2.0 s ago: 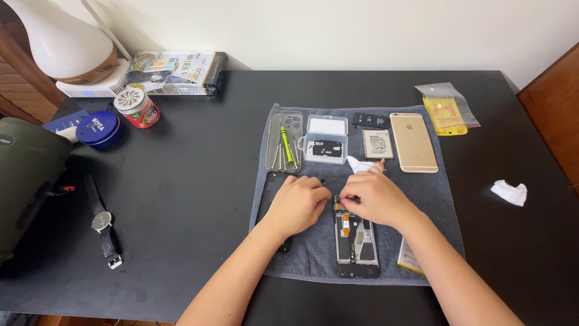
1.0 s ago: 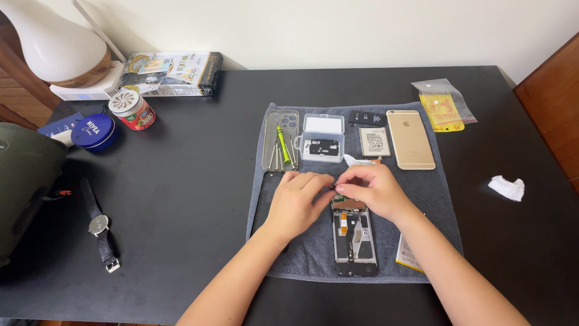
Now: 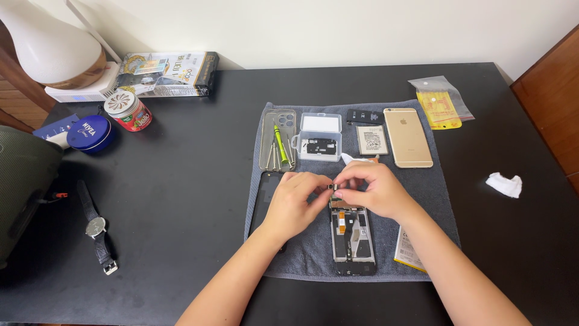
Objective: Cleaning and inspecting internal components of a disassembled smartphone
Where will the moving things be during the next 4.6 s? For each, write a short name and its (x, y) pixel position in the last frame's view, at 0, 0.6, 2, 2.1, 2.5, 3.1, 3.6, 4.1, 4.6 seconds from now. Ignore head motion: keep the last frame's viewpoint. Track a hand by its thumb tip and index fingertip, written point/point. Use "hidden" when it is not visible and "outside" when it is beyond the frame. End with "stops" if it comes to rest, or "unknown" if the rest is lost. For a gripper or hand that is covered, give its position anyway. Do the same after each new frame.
tiny black camera module: (331, 187) (332, 186) hidden hidden (318, 181) stops
left hand: (331, 191)/(331, 184) (328, 190)/(331, 183) (324, 190)/(322, 177) (315, 184)/(314, 172) (316, 186)/(318, 181) (319, 202)/(324, 204) (321, 206)/(331, 204) (323, 207)/(331, 205) (323, 206)/(327, 208)
right hand: (337, 194)/(334, 185) (338, 192)/(334, 188) (340, 195)/(339, 188) (340, 199)/(339, 191) (339, 202)/(334, 193) stops

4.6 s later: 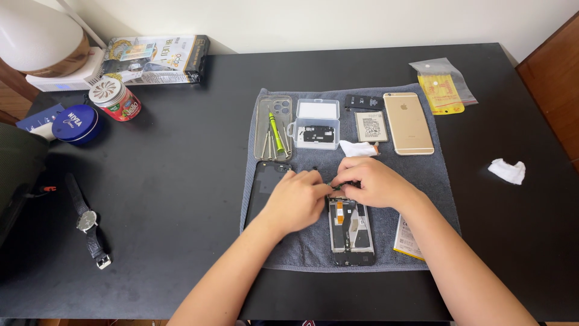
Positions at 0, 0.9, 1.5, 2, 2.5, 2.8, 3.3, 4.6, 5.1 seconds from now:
left hand: (320, 198)/(324, 199) (315, 196)/(317, 200) (317, 196)/(322, 199) (318, 198)/(327, 196) (319, 197)/(330, 195) (319, 199)/(329, 196) (311, 179)/(313, 167) (326, 183)/(322, 179) (320, 186)/(315, 189)
right hand: (345, 186)/(332, 188) (337, 187)/(333, 183) (336, 186)/(334, 181) (339, 184)/(336, 179) (343, 182)/(338, 178) (340, 178)/(336, 176) (346, 172)/(341, 170) (353, 174)/(349, 174) (351, 181)/(360, 186)

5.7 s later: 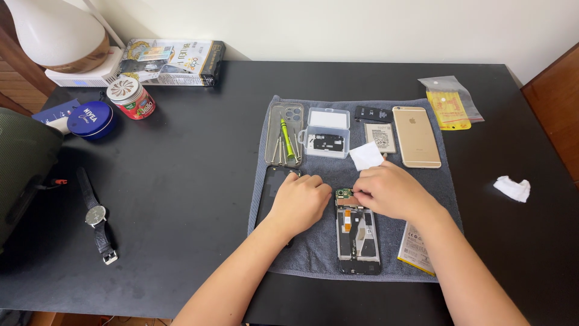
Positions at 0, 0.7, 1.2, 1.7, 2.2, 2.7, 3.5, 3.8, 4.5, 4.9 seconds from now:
left hand: (327, 193)/(322, 199) (326, 194)/(322, 200) (327, 194)/(323, 199) (327, 196)/(325, 200) (325, 196)/(325, 201) (325, 197)/(326, 201) (326, 197)/(324, 201) (325, 198)/(325, 202) (327, 201)/(334, 199) (329, 203)/(332, 201)
right hand: (358, 193)/(365, 201) (359, 196)/(365, 204) (360, 188)/(357, 191) (357, 191)/(351, 190) (356, 191)/(352, 192) (358, 193)/(353, 192) (361, 193)/(355, 193) (359, 193)/(356, 196) (363, 183)/(355, 181) (368, 168)/(361, 168)

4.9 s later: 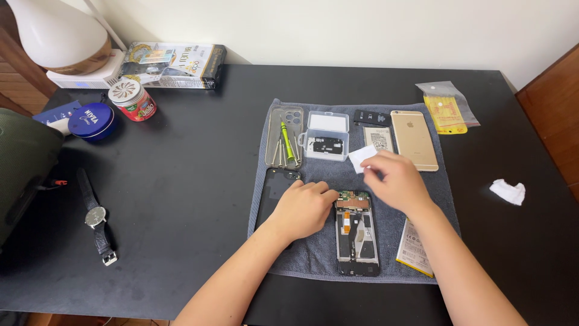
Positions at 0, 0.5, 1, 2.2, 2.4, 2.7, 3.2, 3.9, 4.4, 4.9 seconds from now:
left hand: (329, 205)/(332, 203) (328, 204)/(329, 205) (331, 209)/(332, 211) (330, 208)/(333, 210) (331, 208)/(333, 211) (332, 208)/(333, 211) (335, 215)/(342, 216) stops
right hand: (367, 170)/(361, 170) (368, 166)/(365, 166) (375, 183)/(367, 181) (353, 214)/(350, 218) (352, 214)/(351, 218) (352, 216)/(353, 219) (366, 205)/(363, 208) (366, 213)/(367, 220) stops

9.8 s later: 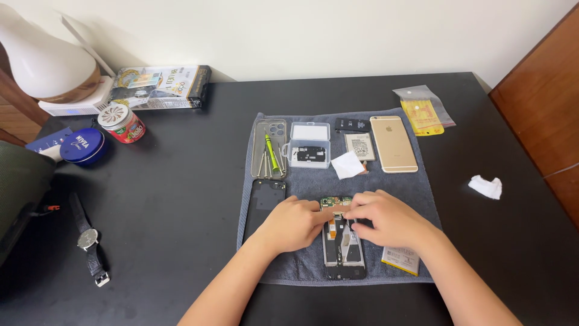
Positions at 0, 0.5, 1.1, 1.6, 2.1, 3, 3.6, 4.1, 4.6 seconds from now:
black plastic motherboard cover: (310, 154) (310, 154) (310, 154) (310, 154) (309, 156) (314, 146) (348, 174) (338, 200) (347, 207)
left hand: (321, 222)/(330, 220) (316, 212)/(319, 210) (319, 221)/(338, 215) (318, 216)/(316, 217) (323, 220)/(318, 220) (322, 221)/(318, 222) (319, 204)/(314, 205) (331, 212)/(334, 201) (345, 225)/(333, 217)
right hand: (355, 226)/(349, 223) (354, 212)/(348, 197) (352, 213)/(347, 197) (353, 197)/(349, 190) (318, 154)/(315, 152) (318, 151)/(319, 150) (357, 174)/(352, 171) (350, 197)/(344, 195) (351, 206)/(342, 203)

